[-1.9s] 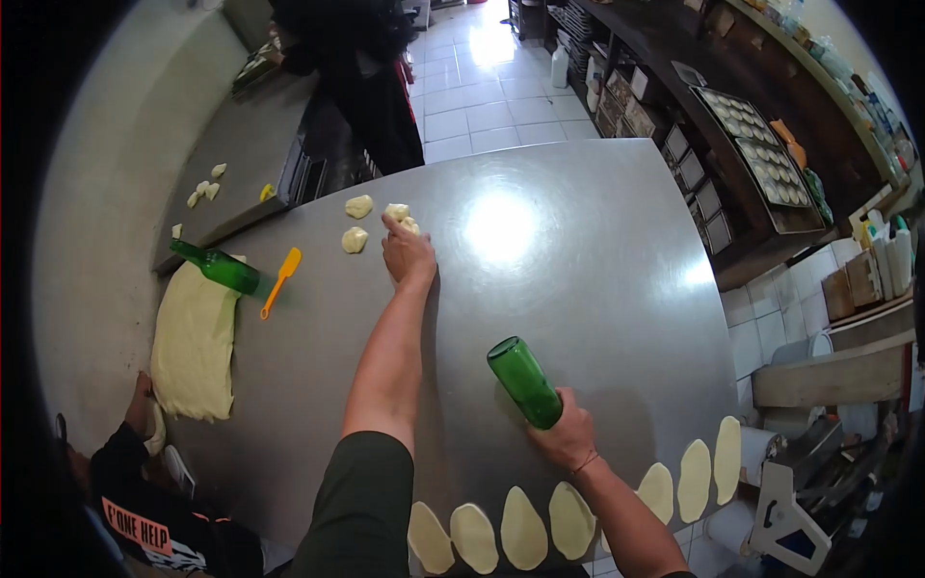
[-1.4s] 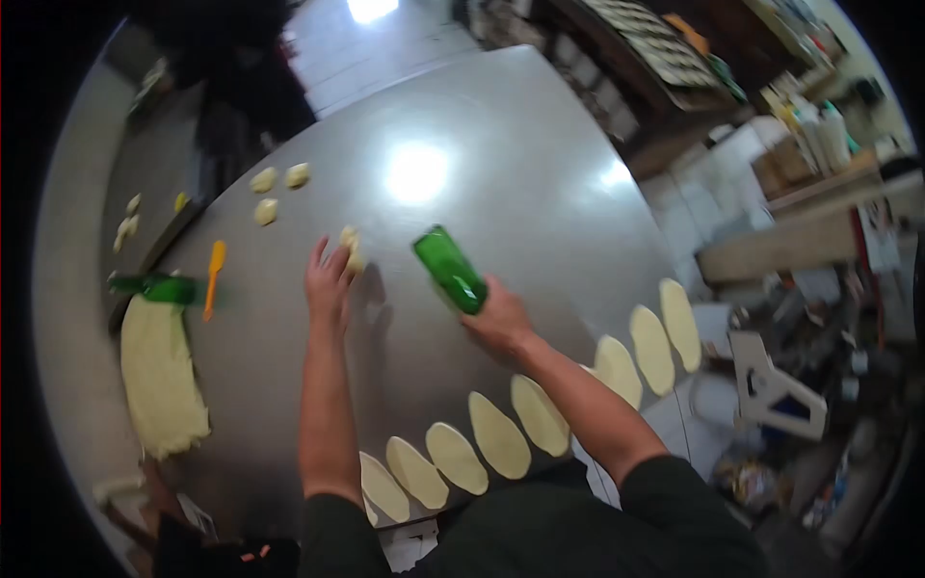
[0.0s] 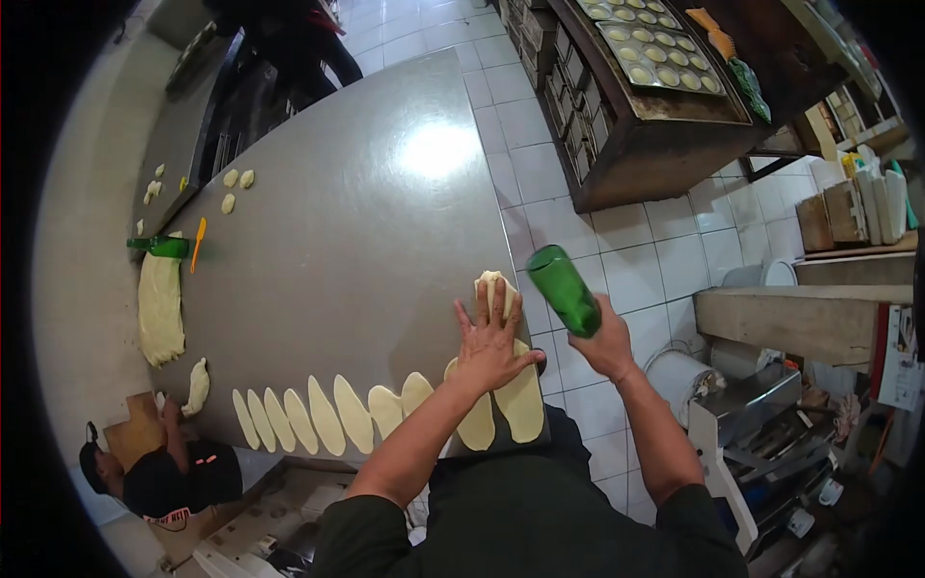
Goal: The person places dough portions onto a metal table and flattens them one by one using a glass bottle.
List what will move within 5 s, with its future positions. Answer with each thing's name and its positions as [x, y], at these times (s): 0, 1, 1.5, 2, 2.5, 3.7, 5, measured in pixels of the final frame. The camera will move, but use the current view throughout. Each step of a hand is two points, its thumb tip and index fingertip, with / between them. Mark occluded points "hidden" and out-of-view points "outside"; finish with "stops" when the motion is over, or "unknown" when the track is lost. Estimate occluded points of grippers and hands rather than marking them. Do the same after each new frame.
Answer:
green glass bottle: [565, 292] [504, 310] [373, 260] [390, 255] [396, 250] [460, 309] [354, 289]
pale dough portion: [496, 296] [484, 265] [480, 272] stops
pale dough portion: [227, 204] [227, 204] [227, 204] [231, 195] [291, 245] [445, 287] [440, 279]
left hand: [542, 357]/[511, 294] [512, 357]/[477, 305] [261, 236]/[256, 239] [235, 194]/[219, 199] [282, 248]/[277, 237] [457, 321]/[425, 279] [247, 217]/[246, 219]
right hand: [576, 330]/[587, 301] [549, 304]/[540, 295] [387, 298]/[397, 270] [386, 287]/[402, 267] [393, 293]/[418, 276] [505, 298]/[496, 279] [368, 315]/[381, 306]

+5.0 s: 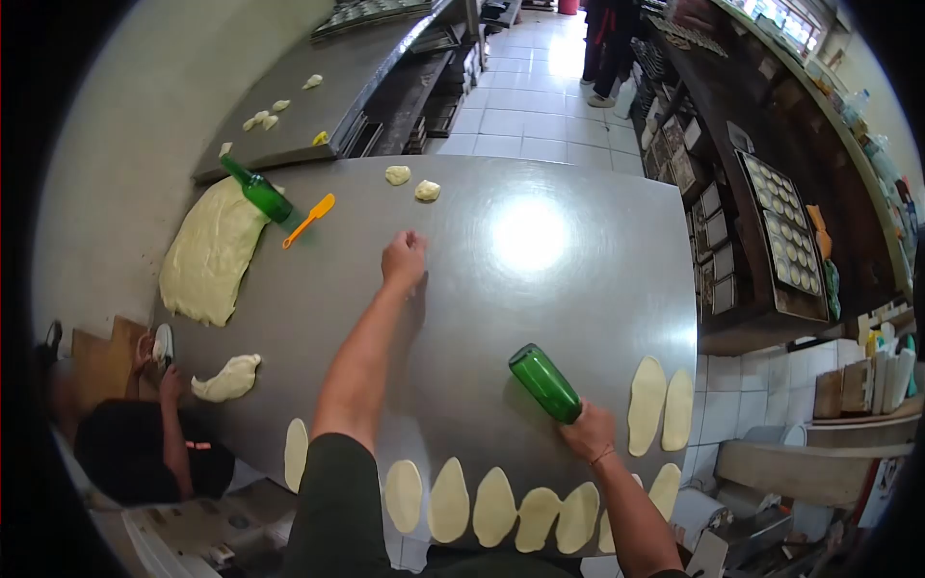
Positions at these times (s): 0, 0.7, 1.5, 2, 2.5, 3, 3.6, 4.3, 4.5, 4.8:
green glass bottle: [546, 384] [555, 381] [721, 440] [648, 400] [623, 354] [608, 449] [502, 384] [514, 383] [519, 376] [602, 398]
pale dough portion: [426, 191] [453, 219] [618, 432] [625, 437] [608, 397] [612, 404] stops
pale dough portion: [397, 175] [397, 175] [397, 175] [397, 175] [397, 175] [397, 175] [397, 175] [428, 185] [447, 245] [543, 391]
left hand: [424, 237]/[413, 237] [455, 214]/[447, 201] [617, 444]/[598, 416] [639, 482]/[626, 437] [623, 305]/[604, 273] [608, 491]/[596, 442] [405, 257]/[395, 255] [426, 189]/[411, 169] [445, 242]/[434, 225] [544, 391]/[530, 363]
right hand: [560, 417]/[573, 410] [560, 410]/[574, 408] [690, 468]/[692, 479] [667, 432]/[674, 420] [657, 362]/[657, 349] [639, 448]/[641, 442] [517, 419]/[534, 403] [507, 410]/[536, 399] [507, 410]/[540, 401] [575, 434]/[595, 426]

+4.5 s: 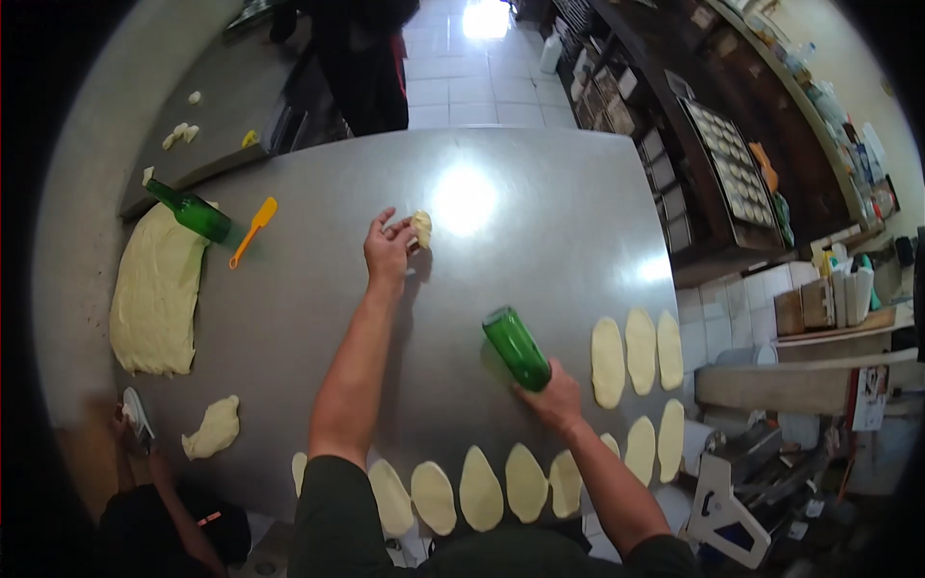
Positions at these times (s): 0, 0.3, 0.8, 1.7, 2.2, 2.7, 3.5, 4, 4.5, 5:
green glass bottle: [517, 350] [605, 355] [678, 376] [574, 314] [584, 410] [594, 443] [601, 495] [618, 509] [637, 477] [643, 444]
pale dough portion: [419, 230] [556, 362] [576, 393] [568, 359] [579, 390] [614, 441] [584, 446] [584, 386] [596, 352] [571, 393]
left hand: [416, 227]/[398, 210] [557, 361]/[535, 336] [593, 420]/[570, 387] [575, 255]/[553, 221] [594, 425]/[564, 383] [604, 449]/[611, 413] [597, 430]/[583, 427] [589, 390]/[580, 387] [590, 383]/[587, 363] [592, 451]/[586, 414]
right hand: [515, 386]/[543, 370] [588, 394]/[603, 382] [659, 412]/[668, 402] [610, 318]/[607, 305] [610, 404]/[612, 398] [631, 430]/[631, 426] [652, 468]/[653, 465] [655, 490]/[664, 481] [673, 472]/[679, 464] [664, 451]/[673, 439]

